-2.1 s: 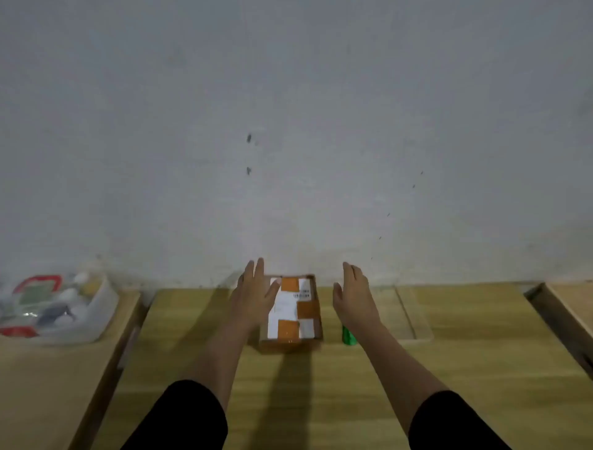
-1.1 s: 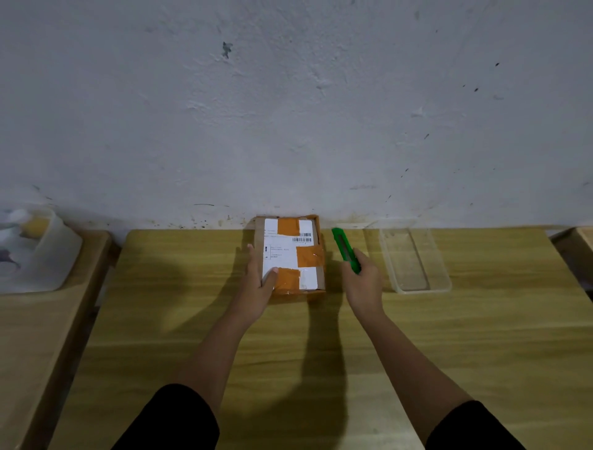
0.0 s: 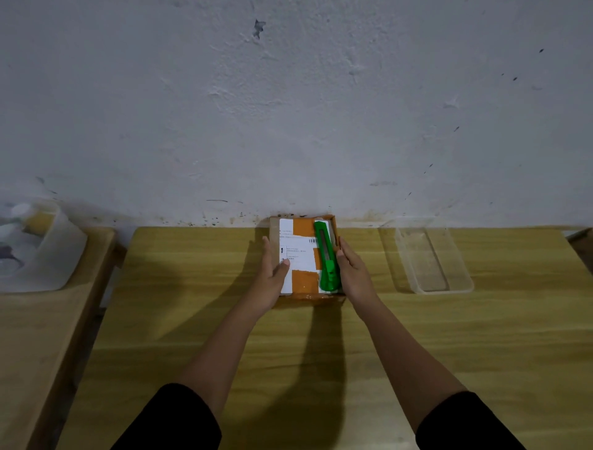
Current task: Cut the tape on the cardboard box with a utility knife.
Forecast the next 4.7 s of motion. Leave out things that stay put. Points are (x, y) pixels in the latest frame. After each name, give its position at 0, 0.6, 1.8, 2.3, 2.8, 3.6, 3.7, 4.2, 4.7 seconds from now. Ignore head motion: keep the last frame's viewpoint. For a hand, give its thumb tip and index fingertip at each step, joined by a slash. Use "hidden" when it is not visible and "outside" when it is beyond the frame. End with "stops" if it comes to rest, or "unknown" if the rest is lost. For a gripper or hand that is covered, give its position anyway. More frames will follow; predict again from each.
cardboard box with orange tape: (305, 258) (329, 416) (307, 363) (307, 366) (309, 364) (309, 370) (326, 376) (348, 380) (356, 376)
green utility knife: (326, 256) (359, 401) (380, 344) (366, 338) (380, 348) (429, 384) (436, 375) (426, 372) (419, 372)
left hand: (288, 258)/(263, 233) (309, 427)/(278, 381) (266, 338)/(247, 313) (259, 342)/(236, 318) (257, 344)/(236, 321) (260, 362)/(239, 348) (279, 382)/(260, 381) (333, 396)/(301, 351) (348, 393)/(308, 356)
right hand: (340, 248)/(341, 235) (349, 409)/(374, 366) (382, 347)/(368, 326) (371, 340)/(360, 316) (387, 348)/(371, 343) (432, 380)/(415, 371) (439, 372)/(422, 354) (431, 370)/(414, 360) (423, 371)/(414, 369)

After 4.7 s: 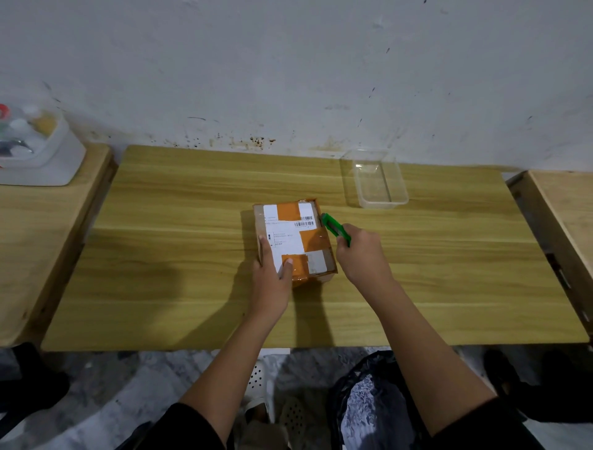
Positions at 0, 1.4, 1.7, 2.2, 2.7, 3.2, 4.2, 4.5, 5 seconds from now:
cardboard box with orange tape: (295, 241) (295, 242) (296, 243) (296, 243) (302, 248) (295, 225) stops
green utility knife: (337, 230) (338, 246) (339, 255) (356, 262) (356, 234) (355, 225) (352, 243) (375, 249) (363, 237)
left hand: (289, 255)/(260, 231) (290, 256)/(261, 233) (289, 256)/(260, 233) (293, 259)/(263, 237) (304, 234)/(286, 191) (283, 222)/(254, 200) (282, 225)/(253, 206) (283, 227)/(255, 205) (278, 224)/(255, 200)
right hand: (344, 237)/(340, 239) (347, 259)/(345, 266) (349, 270)/(347, 276) (367, 272)/(362, 274) (364, 239)/(355, 228) (362, 231)/(353, 222) (363, 251)/(361, 252) (379, 257)/(376, 243) (366, 251)/(370, 229)

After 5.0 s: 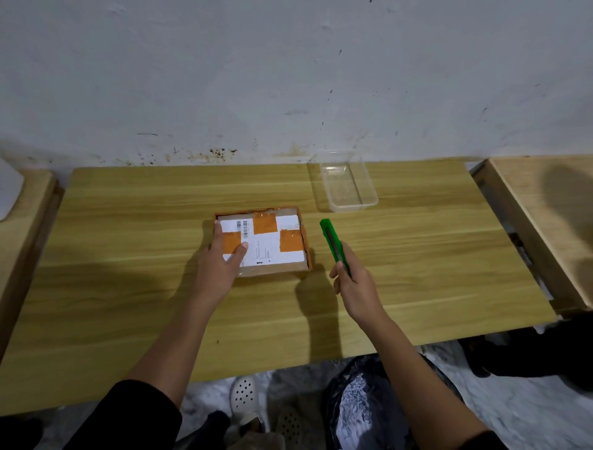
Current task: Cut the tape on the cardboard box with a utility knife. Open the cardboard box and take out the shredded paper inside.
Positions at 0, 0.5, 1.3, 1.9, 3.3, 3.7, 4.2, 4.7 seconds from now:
cardboard box with orange tape: (263, 242) (237, 227) (230, 217) (234, 217) (250, 243) (244, 238) (213, 250) (209, 241)
green utility knife: (335, 246) (300, 207) (284, 178) (289, 187) stops
left hand: (245, 242)/(217, 219) (213, 215)/(195, 191) (205, 189)/(193, 173) (224, 234)/(195, 218) (239, 268)/(211, 247) (243, 269)/(233, 237) (171, 247)/(174, 232) (157, 202)/(117, 169)
right hand: (339, 261)/(341, 237) (301, 218)/(308, 202) (289, 177)/(291, 170) (275, 227)/(278, 216) (292, 244)/(290, 253) (265, 227)/(260, 233) (207, 183)/(208, 151) (215, 174)/(227, 142)

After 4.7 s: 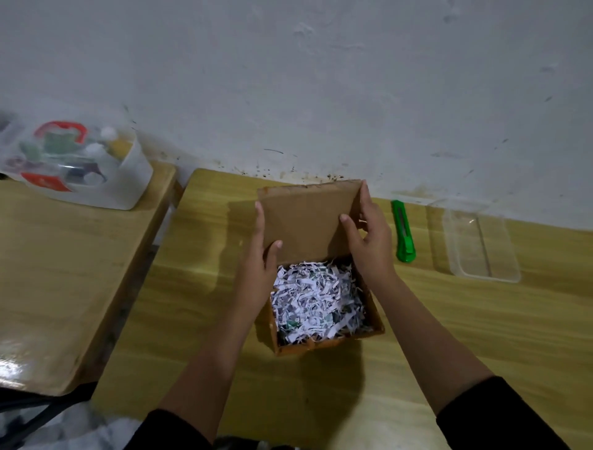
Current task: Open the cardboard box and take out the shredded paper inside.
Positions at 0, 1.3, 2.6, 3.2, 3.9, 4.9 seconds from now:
cardboard box with orange tape: (317, 283) (348, 323) stops
bunch of white shredded paper: (316, 302) (341, 337) (333, 336) (338, 340) (345, 327) (576, 401)
left hand: (282, 237)/(257, 199) (344, 351)/(339, 298) (322, 376)/(335, 301) (343, 366)/(334, 312) (348, 346)/(340, 293) (591, 449)/outside
right hand: (344, 215)/(365, 182) (365, 358)/(368, 308) (338, 386)/(350, 301) (334, 369)/(341, 304) (339, 349)/(357, 292) (579, 437)/outside

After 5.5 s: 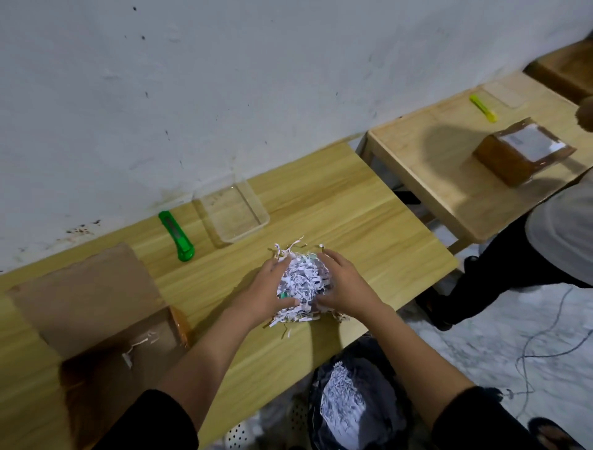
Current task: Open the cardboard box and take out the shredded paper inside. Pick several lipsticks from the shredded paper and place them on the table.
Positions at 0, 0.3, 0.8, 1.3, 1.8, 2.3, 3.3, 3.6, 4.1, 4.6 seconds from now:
cardboard box with orange tape: (119, 357) (119, 357) (119, 357) (133, 351) (138, 348) (141, 342) (139, 342) (121, 353) stops
small scrap of paper strips: (134, 352) (134, 352) (134, 352) (134, 352) (134, 352) (127, 354) (106, 362) (160, 312) hidden hidden
left hand: (301, 298)/(291, 251) (293, 289)/(284, 263) (125, 328)/(126, 316) (58, 372)/(59, 350) (60, 370)/(65, 348) (61, 368)/(69, 347) (60, 369)/(62, 349) (59, 354)/(46, 336) (277, 284)/(274, 264) (287, 280)/(288, 264)
right hand: (312, 299)/(319, 249) (314, 273)/(312, 253) (208, 317)/(197, 303) (138, 353)/(162, 317) (139, 353)/(141, 333) (127, 370)/(121, 347) (103, 364)/(97, 362) (160, 314)/(155, 312) (330, 267)/(329, 257) (341, 254)/(332, 245)

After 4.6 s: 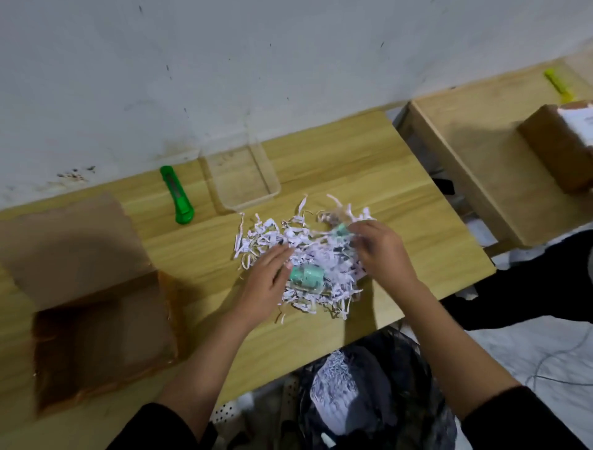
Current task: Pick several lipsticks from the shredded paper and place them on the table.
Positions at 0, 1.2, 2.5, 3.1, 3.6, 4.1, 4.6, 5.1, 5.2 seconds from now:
bunch of white shredded paper: (310, 260) (289, 261) (299, 268) stops
mint green lipsticks taped to cardboard: (307, 277) (320, 242) (317, 184) (306, 190) stops
mint green lipsticks taped to cardboard: (341, 227) (341, 227) (341, 227) (341, 227) (351, 223) (333, 237) (305, 256) (285, 259) (292, 260)
left hand: (290, 262)/(295, 244) (265, 272)/(267, 252) (279, 258)/(263, 234) (267, 261)/(247, 241) (271, 266)/(253, 245) (272, 260)/(252, 236) (300, 259)/(299, 252) (270, 250)/(276, 245) (282, 252)/(287, 245)
right hand: (358, 241)/(348, 229) (315, 258)/(324, 227) (314, 191)/(325, 176) (338, 211)/(341, 202) (343, 230)/(360, 211) (323, 250)/(333, 217) (299, 265)/(307, 230) (333, 253)/(329, 244) (311, 249)/(307, 234)

